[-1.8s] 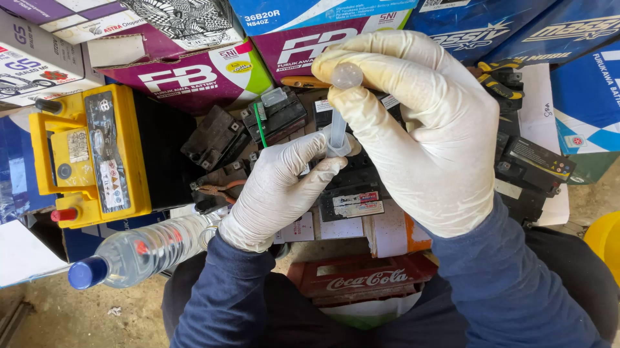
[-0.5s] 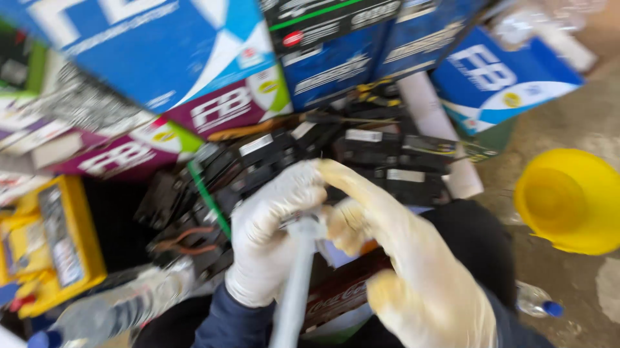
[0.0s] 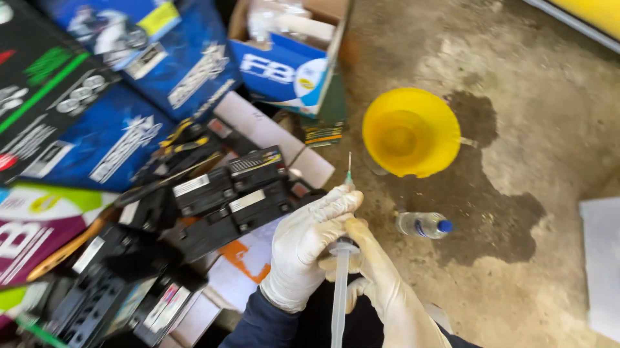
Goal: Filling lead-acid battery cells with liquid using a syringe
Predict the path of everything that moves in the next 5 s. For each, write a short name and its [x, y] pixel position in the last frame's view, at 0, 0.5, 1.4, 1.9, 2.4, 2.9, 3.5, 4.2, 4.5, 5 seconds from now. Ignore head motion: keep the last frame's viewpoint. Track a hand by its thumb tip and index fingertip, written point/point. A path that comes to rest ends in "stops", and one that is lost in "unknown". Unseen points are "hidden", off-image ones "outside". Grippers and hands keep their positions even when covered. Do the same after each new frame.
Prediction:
clear plastic syringe with needle: [343, 246] [415, 190] [404, 161] [402, 158] [400, 158] [398, 157] [288, 211] outside outside outside
left hand: [352, 232]/[349, 224] [411, 183]/[412, 171] [379, 174]/[405, 162] [379, 170]/[398, 166] [380, 170]/[396, 165] [376, 170]/[393, 162] [343, 176]/[350, 157] outside outside outside
right hand: [356, 219]/[330, 230] [426, 253]/[423, 178] [385, 180]/[403, 148] [386, 169]/[397, 151] [381, 169]/[390, 157] [384, 165]/[391, 157] [360, 190]/[347, 175] outside outside outside

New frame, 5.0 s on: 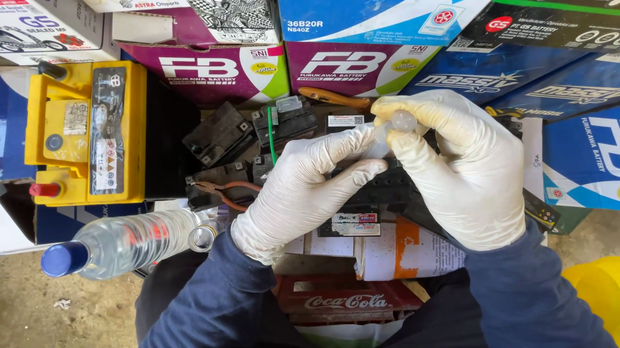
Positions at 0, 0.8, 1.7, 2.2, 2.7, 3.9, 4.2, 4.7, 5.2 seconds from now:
left hand: [383, 169]/[392, 126] [380, 171]/[386, 140] [374, 167]/[379, 131] [375, 167]/[382, 130] [373, 168]/[380, 131] [376, 172]/[384, 133] [374, 173]/[380, 134] [372, 167]/[384, 143] [373, 140]/[393, 132]
right hand: [393, 123]/[385, 107] [384, 135]/[378, 112] [382, 121]/[370, 106] [384, 117]/[376, 105] [384, 113]/[377, 104] [392, 110]/[384, 100] [394, 112]/[378, 110] [387, 113]/[385, 100] [384, 120]/[387, 108]

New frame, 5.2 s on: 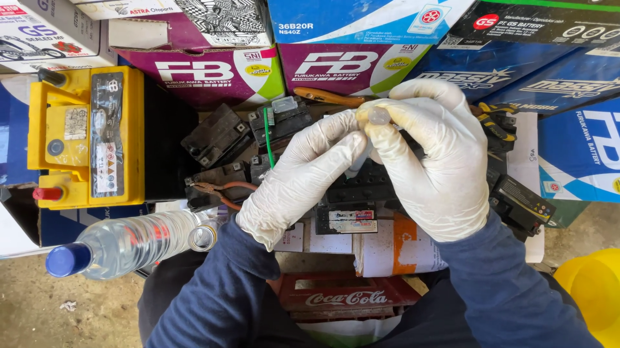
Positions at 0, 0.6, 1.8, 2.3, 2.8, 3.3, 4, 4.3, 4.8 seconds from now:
clear plastic syringe with needle: [367, 143] [370, 142] [372, 141] [376, 141] [376, 140] [375, 139] [376, 138] stops
left hand: [362, 139]/[382, 131] [367, 147]/[378, 122] [366, 153]/[376, 126] [371, 151]/[383, 127] [372, 154]/[384, 137] [369, 152]/[380, 138] [371, 153]/[384, 145] stops
right hand: [372, 120]/[375, 108] [373, 117]/[370, 102] [378, 110]/[379, 98] [384, 110]/[384, 91] [387, 103]/[387, 88] [388, 103]/[386, 85] [389, 98]/[386, 82] [390, 100]/[386, 81] [400, 91]/[397, 74]

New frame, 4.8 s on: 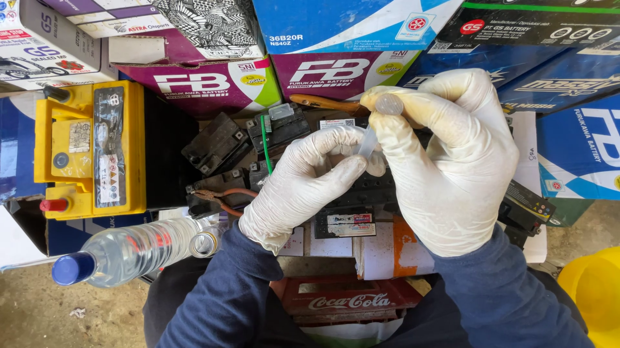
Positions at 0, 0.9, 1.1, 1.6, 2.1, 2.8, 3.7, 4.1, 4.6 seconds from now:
left hand: [361, 163]/[375, 146] [363, 163]/[374, 150] [361, 164]/[374, 146] [363, 165]/[371, 146] [366, 165]/[375, 151] [365, 164]/[372, 151] [360, 164]/[368, 154] [362, 165]/[372, 167] [359, 165]/[364, 160]
right hand: [382, 100]/[379, 83] [379, 102]/[381, 85] [378, 102]/[380, 84] [383, 101]/[384, 84] [386, 100]/[388, 82] [385, 100]/[386, 80] [383, 104]/[383, 83] [383, 108]/[383, 85] [380, 117]/[377, 89]

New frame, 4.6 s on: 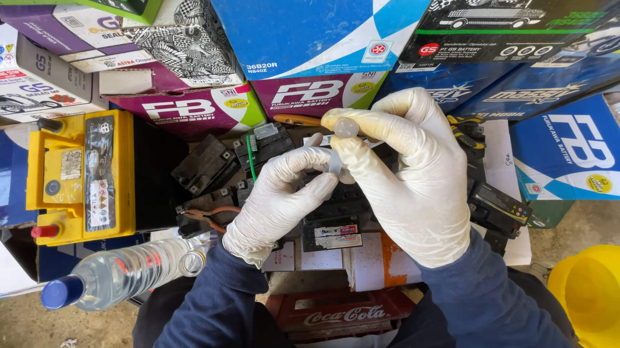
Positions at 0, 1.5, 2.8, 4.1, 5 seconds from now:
clear plastic syringe with needle: [336, 162] outside outside [599, 329] [614, 336]
left hand: [333, 178]/[339, 172] outside outside [585, 338]/[592, 318] outside
right hand: [341, 134]/[339, 109] outside outside [557, 340]/[597, 318] [566, 329]/[590, 313]

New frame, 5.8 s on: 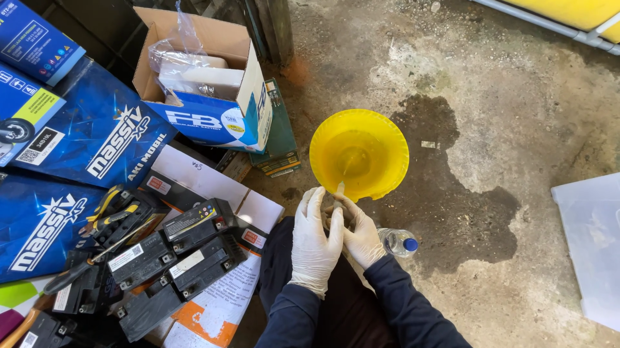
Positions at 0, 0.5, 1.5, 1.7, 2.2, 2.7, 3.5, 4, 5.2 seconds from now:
left hand: [338, 210]/[321, 188] [329, 206]/[319, 189] stops
right hand: [327, 221]/[333, 193] [329, 219]/[333, 195] [329, 218]/[334, 197] [328, 218]/[334, 197] [326, 216]/[330, 199] [327, 213]/[331, 198] stops

